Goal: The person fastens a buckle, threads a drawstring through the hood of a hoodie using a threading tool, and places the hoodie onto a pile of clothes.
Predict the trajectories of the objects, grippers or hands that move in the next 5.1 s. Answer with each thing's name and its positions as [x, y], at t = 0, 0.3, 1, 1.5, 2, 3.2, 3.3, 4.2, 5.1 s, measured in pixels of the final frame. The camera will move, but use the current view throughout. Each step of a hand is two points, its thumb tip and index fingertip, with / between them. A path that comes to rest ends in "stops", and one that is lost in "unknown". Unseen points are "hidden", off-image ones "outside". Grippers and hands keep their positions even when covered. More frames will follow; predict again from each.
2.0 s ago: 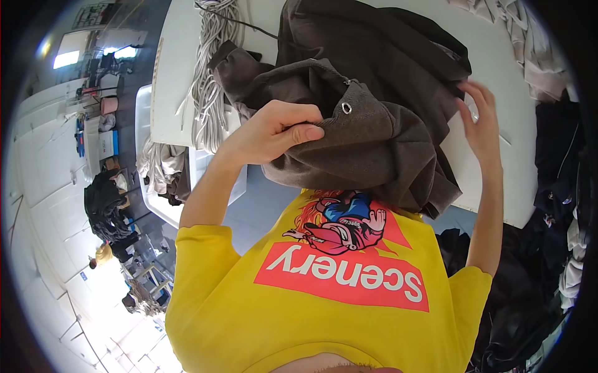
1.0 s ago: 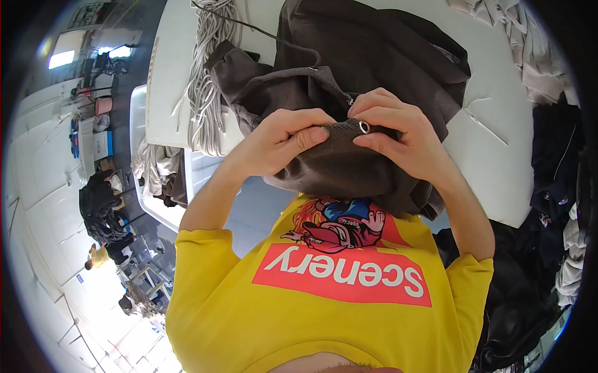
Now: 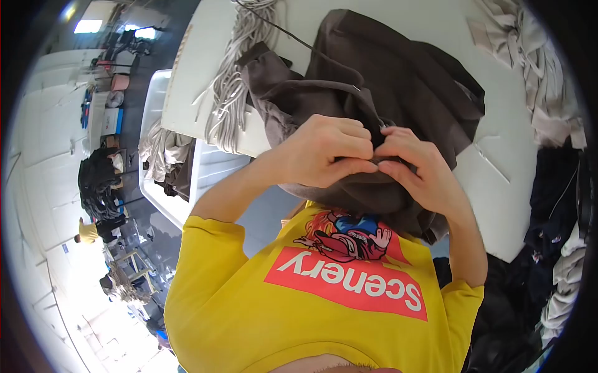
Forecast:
dark brown hoodie: [369, 117] [360, 124] [315, 166] [363, 146] [398, 135] [415, 129] [416, 130] [415, 134] [412, 134]
dark brown drawstring: [313, 49] [291, 57] [327, 95] [359, 135] [342, 52] [432, 91] [434, 94] [450, 122] [446, 124]
left hand: [370, 172]/[357, 160] [377, 181]/[369, 162] [191, 77]/[167, 75] [255, 35]/[264, 35] [379, 146]/[369, 149] [403, 150]/[405, 146] [401, 152]/[402, 146] [389, 181]/[381, 169] [402, 182]/[385, 175]
right hand: [382, 169]/[382, 157] [392, 175]/[392, 166] [533, 299]/[546, 266] [403, 232]/[420, 229] [408, 156]/[413, 128] [421, 166]/[430, 147] [422, 168]/[433, 150] [406, 192]/[424, 177] [399, 201]/[417, 180]

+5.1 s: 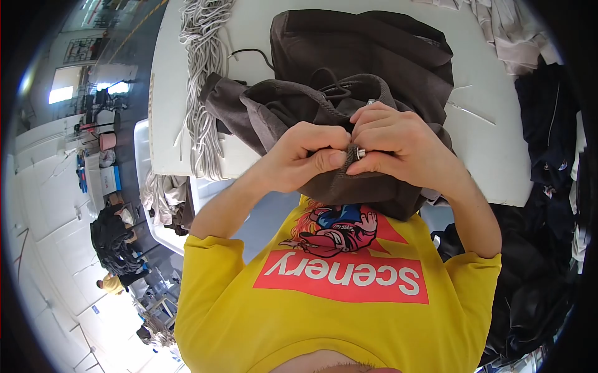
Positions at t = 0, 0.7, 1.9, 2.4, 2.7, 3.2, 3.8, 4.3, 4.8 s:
dark brown hoodie: [346, 110] [354, 96] [349, 98] [347, 106] [346, 116] [333, 128] [303, 127] [318, 128] [353, 106]
dark brown drawstring: [332, 86] [254, 52] [251, 52] [379, 86] [403, 72] [392, 81] [548, 98] [466, 119] [451, 90]
thin white threading tool: [471, 113] [471, 113] [471, 113] [471, 113] [471, 113] [471, 113] [471, 113] [471, 113] [502, 156]
left hand: [348, 160]/[333, 159] [357, 167]/[357, 150] [349, 120]/[358, 110] [355, 114]/[349, 106] [334, 116]/[324, 112] [345, 124]/[340, 113] [119, 161]/[117, 129] [138, 129]/[135, 112] [307, 129]/[291, 76]
right hand: [358, 179]/[368, 153] [360, 171]/[369, 169] [364, 106]/[368, 116] [395, 88]/[403, 94] [435, 66]/[432, 84] [394, 98]/[412, 122] unknown

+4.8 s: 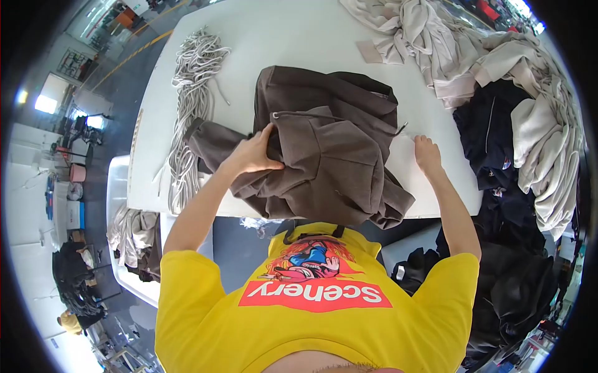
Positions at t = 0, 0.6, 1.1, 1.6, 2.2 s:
dark brown hoodie: [318, 149] [238, 123] [417, 19] [527, 69] hidden
dark brown drawstring: [397, 131] [314, 55] hidden hidden [521, 110]
thin white threading tool: [449, 171] [479, 203] [530, 200] [516, 221] [502, 239]
left hand: [281, 168]/[269, 125] [66, 115]/[117, 70] unknown
right hand: [421, 147]/[418, 142] [472, 208]/[467, 209] [515, 208]/[512, 206] unknown

